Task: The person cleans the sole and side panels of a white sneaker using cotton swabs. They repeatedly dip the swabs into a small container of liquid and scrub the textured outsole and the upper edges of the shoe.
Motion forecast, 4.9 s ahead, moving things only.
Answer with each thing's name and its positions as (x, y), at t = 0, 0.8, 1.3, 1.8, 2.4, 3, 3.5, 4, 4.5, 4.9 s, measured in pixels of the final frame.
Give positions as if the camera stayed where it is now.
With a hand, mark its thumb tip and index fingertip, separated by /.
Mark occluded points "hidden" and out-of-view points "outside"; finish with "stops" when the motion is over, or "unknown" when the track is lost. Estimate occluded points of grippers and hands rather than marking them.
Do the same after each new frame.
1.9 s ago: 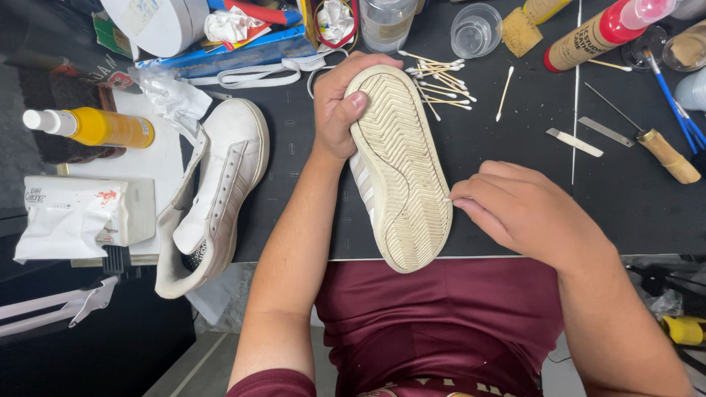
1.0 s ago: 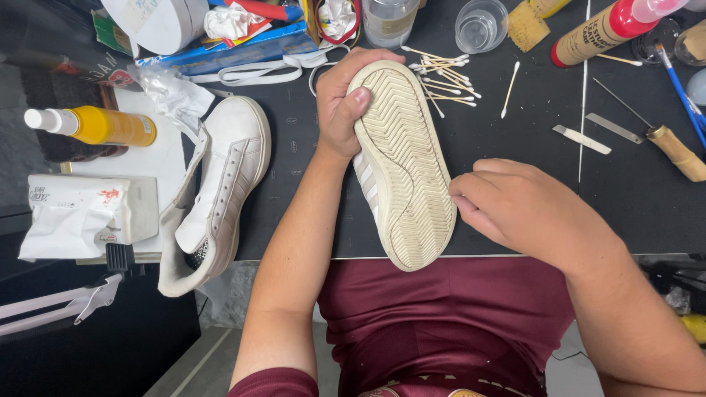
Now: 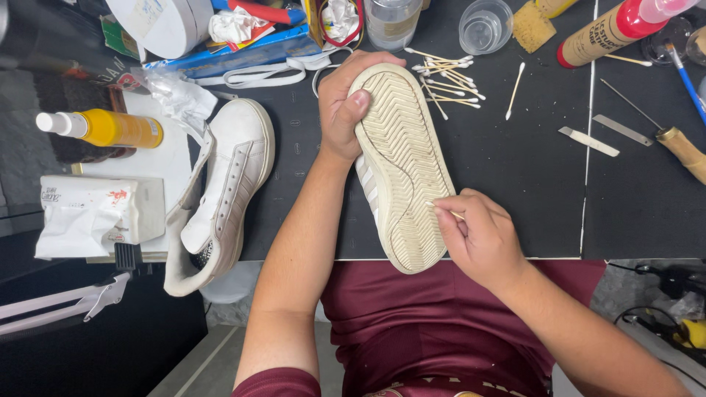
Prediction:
cotton swab: (449, 211) (431, 215) (418, 218) (417, 217) (460, 198) (454, 208) (441, 213) (421, 218) (401, 224) (476, 206)
right hand: (439, 211)/(442, 202) (434, 219)/(432, 206) (421, 230)/(426, 223) (419, 226)/(423, 219) (467, 207)/(466, 195) (453, 217)/(459, 208) (435, 215)/(438, 208) (422, 233)/(421, 222) (407, 229)/(409, 223) (464, 213)/(466, 205)

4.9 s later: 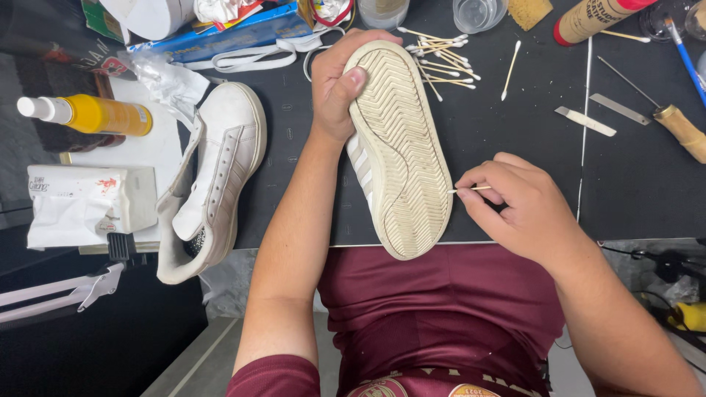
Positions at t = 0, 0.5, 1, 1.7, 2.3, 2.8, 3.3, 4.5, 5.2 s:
white sneaker with cream sole: (398, 150) (390, 137) stops
cotton swab: (473, 189) (455, 171) (449, 171) (427, 186) (409, 198) (456, 193) (466, 186) (452, 184) (460, 192)
left hand: (358, 75)/(393, 43) (328, 82)/(365, 27) (322, 76)/(356, 26) (329, 77)/(366, 32) stops
right hand: (461, 197)/(463, 188) (468, 182)/(461, 172) (452, 176)/(450, 168) (431, 194)/(428, 181) (411, 204)/(413, 196) (445, 195)/(445, 188) (460, 194)/(460, 183) (457, 190)/(458, 179) (448, 194)/(452, 187)

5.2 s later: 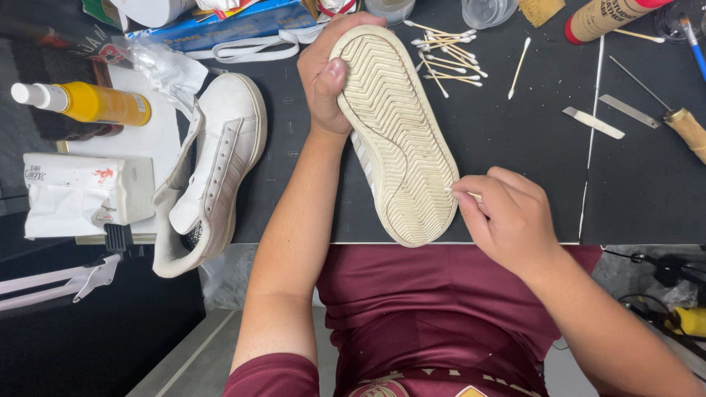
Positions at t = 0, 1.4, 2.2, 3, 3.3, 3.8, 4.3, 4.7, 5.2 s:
white sneaker with cream sole: (395, 136) (396, 136) (404, 141) (359, 122) (360, 126) (355, 124) (359, 122) (357, 122) (345, 131)
cotton swab: (468, 193) hidden hidden (492, 9) (487, 3) (454, 151) (434, 164) (427, 163) (517, 113)
left hand: (338, 67)/(376, 22) (343, 65)/(382, 26) (389, 91)/(362, 20) (352, 120)/(287, 77) (353, 123)/(288, 79) (347, 127)/(286, 81) (351, 124)/(289, 81) (353, 120)/(283, 84) (335, 136)/(273, 98)
right hand: (455, 195)/(459, 187) (430, 209)/(427, 200) (406, 228)/(406, 222) (503, 8)/(505, 9) (503, 6)/(501, 2) (447, 155)/(445, 147) (431, 172)/(429, 162) (425, 170)/(426, 163) (600, 123)/(609, 118)

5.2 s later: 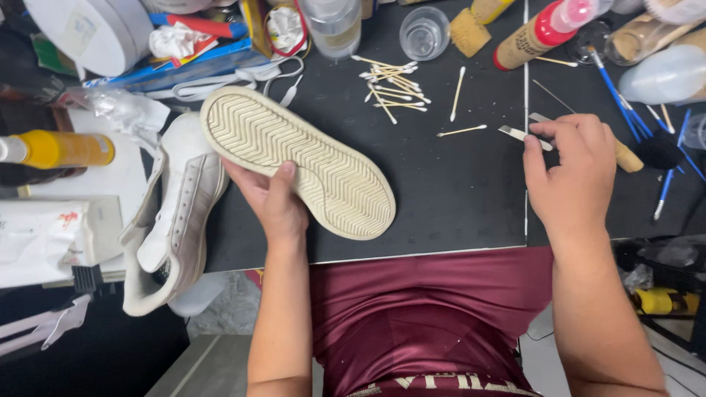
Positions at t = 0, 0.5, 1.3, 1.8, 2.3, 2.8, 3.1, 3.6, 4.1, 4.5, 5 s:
small blade with white handle: (525, 137) (520, 138) (469, 155) (385, 166) hidden hidden hidden hidden hidden hidden hidden
left hand: (291, 167)/(228, 134) (294, 169)/(224, 123) (295, 174)/(221, 154) (303, 169)/(224, 151) (309, 159)/(222, 146) (309, 160)/(223, 150) stops
right hand: (527, 139)/(533, 135) (550, 136)/(554, 137) (457, 160)/(456, 144) (390, 171)/(388, 163) (386, 179)/(383, 165) (386, 174)/(381, 159) (388, 174)/(381, 159) (387, 174)/(382, 161) (384, 171)/(383, 162) (386, 176)/(384, 164) (385, 172)/(382, 158)

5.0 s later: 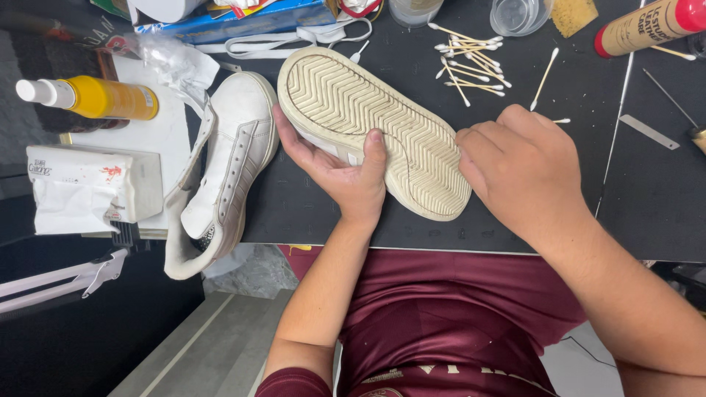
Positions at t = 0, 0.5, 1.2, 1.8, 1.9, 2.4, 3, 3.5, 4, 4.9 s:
white sneaker with cream sole: (376, 131) (378, 132) (364, 157) (415, 155) (417, 156) (423, 155) (414, 150) (374, 143) (382, 130) (383, 128)
small blade with white handle: hidden hidden (490, 187) (577, 144) (579, 143) (583, 140) (553, 138) (501, 140) (475, 165) (496, 130)
left hand: (376, 135)/(281, 114) (377, 135)/(278, 111) (330, 193)/(345, 132) (354, 205)/(374, 180) (357, 206)/(376, 184) (353, 183)/(335, 106) (356, 192)/(354, 147) (347, 108)/(314, 91) (366, 110)/(326, 88) (375, 104)/(326, 85)
right hand: (460, 160)/(461, 144) (462, 152)/(461, 138) (503, 175)/(495, 172) (595, 139)/(578, 141) (598, 134)/(583, 136) (604, 131)/(587, 138) (570, 121)/(561, 129) (498, 150)/(495, 135) (463, 170)/(463, 162) (472, 156)/(455, 151)

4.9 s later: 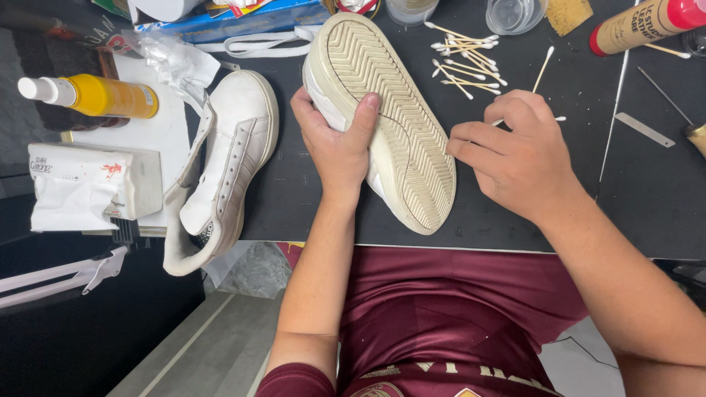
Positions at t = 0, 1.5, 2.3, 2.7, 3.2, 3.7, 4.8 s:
white sneaker with cream sole: (382, 125) (380, 123) (378, 122) (378, 122) (376, 129) (370, 116) (358, 127)
small blade with white handle: (493, 125) hidden (426, 164) (427, 165) (477, 144) (564, 163) (584, 172)
left hand: (374, 101)/(325, 83) (368, 102)/(324, 84) (374, 101)/(327, 84) (373, 100)/(327, 83) (350, 118)/(321, 85) (329, 127)/(317, 78) (313, 129)/(305, 61)
right hand: (469, 151)/(453, 147) (454, 166)/(454, 160) (425, 168)/(429, 162) (423, 168)/(426, 165) (465, 146)/(463, 139) (546, 163)/(550, 153) (464, 72)/(476, 67)

